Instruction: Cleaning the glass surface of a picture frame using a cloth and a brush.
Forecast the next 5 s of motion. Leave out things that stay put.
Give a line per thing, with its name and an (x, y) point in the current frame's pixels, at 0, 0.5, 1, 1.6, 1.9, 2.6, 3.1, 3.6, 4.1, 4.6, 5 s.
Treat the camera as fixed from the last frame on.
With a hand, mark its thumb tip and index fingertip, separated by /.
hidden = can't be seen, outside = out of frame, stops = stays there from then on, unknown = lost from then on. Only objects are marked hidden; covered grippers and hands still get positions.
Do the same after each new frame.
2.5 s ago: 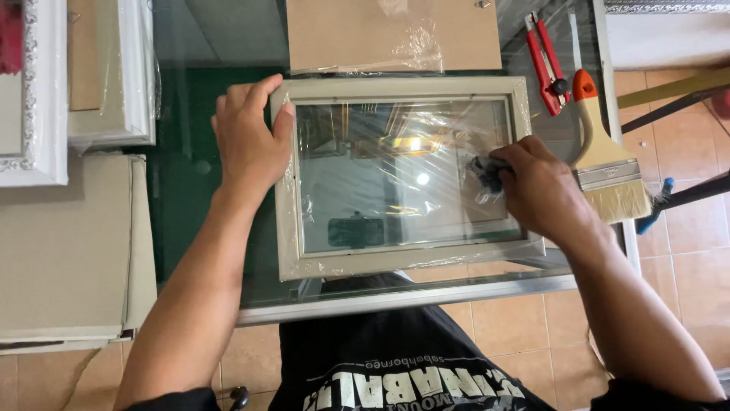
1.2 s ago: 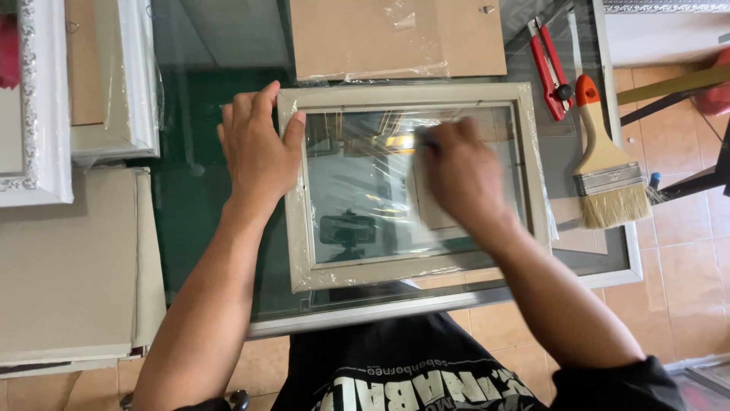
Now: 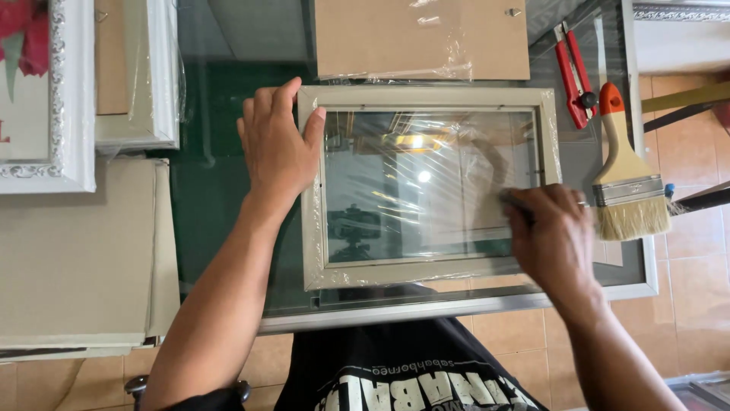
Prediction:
grey frayed cleaning cloth: (512, 202) (365, 159) (378, 136) (396, 209) (331, 134) (521, 228) (364, 222) (346, 175) (476, 126) (347, 224) (416, 220)
left hand: (318, 113)/(297, 84) (321, 114)/(301, 87) (309, 107)/(301, 85) (319, 112)/(301, 85) (318, 109)/(303, 84) (321, 112)/(302, 83) (322, 114)/(303, 86) (325, 116)/(305, 87) (320, 113)/(303, 88) (312, 114)/(302, 90) (368, 152)/(364, 131)
right hand: (512, 210)/(508, 197) (367, 171)/(370, 164) (378, 150)/(377, 137) (402, 221)/(396, 211) (338, 147)/(329, 132) (527, 235)/(516, 228) (376, 217)/(367, 229) (352, 192)/(348, 186) (474, 137)/(485, 131) (351, 229)/(352, 234) (443, 198)/(424, 178)

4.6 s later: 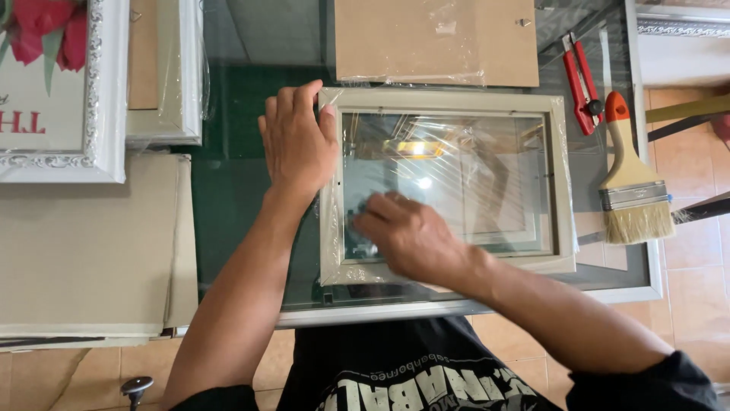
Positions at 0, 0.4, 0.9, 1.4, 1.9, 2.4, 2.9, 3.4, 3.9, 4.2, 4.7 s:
grey frayed cleaning cloth: (360, 219) (431, 215) (422, 177) (390, 168) (363, 127) (392, 120) (524, 131) (542, 155) (540, 240) (430, 237) (460, 228)
left hand: (330, 112)/(321, 89) (387, 148)/(382, 129) (416, 187)/(404, 177) (403, 177)/(391, 164) (366, 140)/(351, 123) (393, 135)/(383, 125) (516, 136)/(510, 134) (532, 162)/(533, 163) (539, 237)/(534, 246) (416, 234)/(429, 252) (468, 230)/(464, 239)
right hand: (365, 225)/(365, 229) (458, 194)/(438, 175) (456, 176)/(429, 179) (430, 195)/(431, 182) (540, 121)/(557, 109) (546, 118)/(559, 109) (543, 126)/(554, 107) (552, 125)/(562, 104) (553, 127)/(558, 121) (549, 124)/(558, 106) (552, 125)/(558, 113)

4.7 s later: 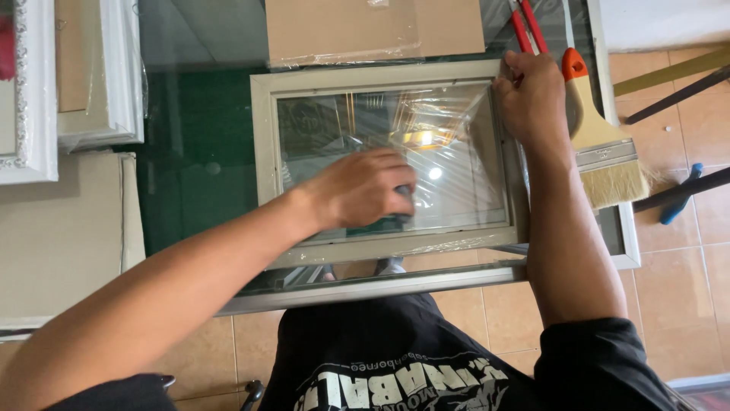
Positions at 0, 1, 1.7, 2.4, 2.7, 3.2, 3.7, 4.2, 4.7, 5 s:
grey frayed cleaning cloth: (403, 200) (471, 162) (416, 137) (340, 131) (398, 151) (496, 185) (450, 93) (421, 107) (433, 99) (278, 105)
left hand: (410, 200)/(409, 210) (469, 149)/(466, 156) (413, 113)/(414, 128) (327, 117)/(340, 121) (475, 89)/(474, 91) (483, 189)/(483, 186) (453, 116)/(440, 109) (264, 85)/(260, 71) (272, 84)/(263, 83) (272, 81)/(264, 85)
right hand: (501, 85)/(505, 71) (506, 86)/(517, 64) (494, 89)/(504, 65) (500, 87)/(509, 61) (504, 82)/(510, 72) (505, 86)/(515, 58) (448, 134)/(458, 100) (409, 132)/(432, 121) (433, 118)/(441, 107) (286, 113)/(280, 110)

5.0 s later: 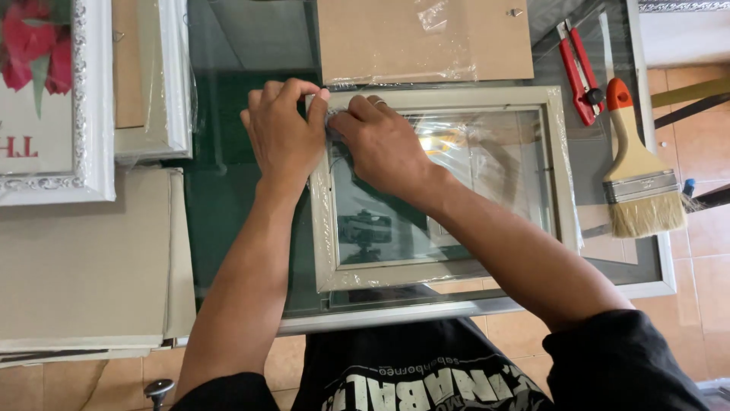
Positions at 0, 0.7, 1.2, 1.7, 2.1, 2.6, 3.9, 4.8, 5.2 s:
grey frayed cleaning cloth: (335, 121) (419, 172) (531, 177) (484, 228) (369, 210) (358, 249) (429, 142) (458, 158) (531, 192)
right hand: (343, 130)/(336, 126) (421, 196)/(418, 178) (535, 191)/(540, 190) (500, 238)/(488, 236) (391, 214)/(376, 206) (379, 265)/(358, 251) (440, 168)/(431, 144) (458, 176)/(449, 165) (539, 211)/(538, 199)

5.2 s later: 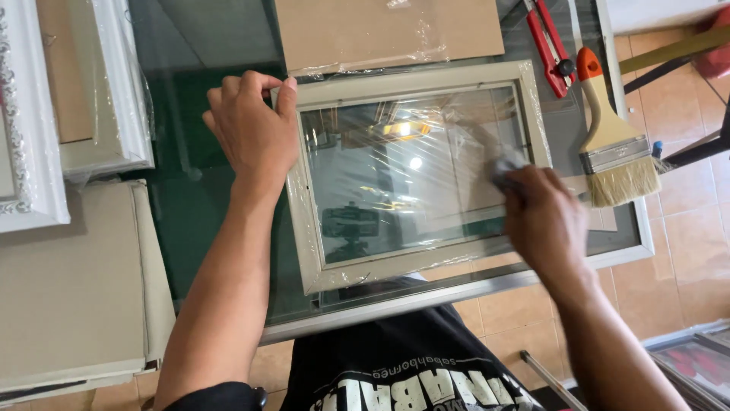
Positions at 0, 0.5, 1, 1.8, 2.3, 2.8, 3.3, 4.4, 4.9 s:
grey frayed cleaning cloth: (505, 171) (326, 218) (330, 143) (294, 123) (315, 134) (347, 149) (393, 163) (482, 156) (345, 125)
right hand: (514, 190)/(512, 178) (343, 236)/(324, 229) (335, 177)/(331, 161) (309, 126)/(298, 121) (339, 131)/(319, 127) (374, 150)/(352, 148) (413, 164)/(402, 169) (507, 161)/(494, 163) (367, 148)/(359, 130)

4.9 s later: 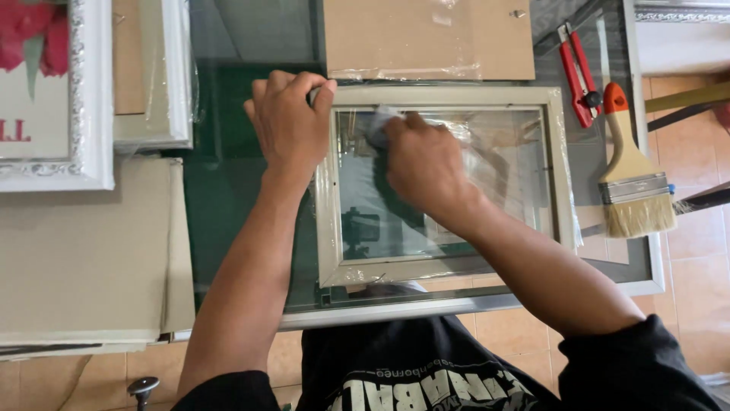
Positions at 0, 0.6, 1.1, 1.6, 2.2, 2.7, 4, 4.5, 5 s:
grey frayed cleaning cloth: (383, 126) (430, 216) (374, 207) (442, 158) (437, 122) (358, 241) (358, 115) (426, 114) (543, 118)
left hand: (333, 86)/(323, 89) (324, 75)/(302, 60) (332, 91)/(321, 83) (333, 91)/(320, 83) (334, 94)/(325, 87) (322, 91)/(316, 74) (347, 134)/(345, 132) (427, 133)/(418, 119) (535, 133)/(528, 125)
right hand: (402, 150)/(395, 132) (428, 231)/(419, 198) (390, 225)/(373, 211) (450, 172)/(447, 166) (444, 136)/(436, 133) (384, 249)/(360, 240) (555, 113)/(566, 104) (552, 118)/(556, 101) (546, 122)/(554, 100)

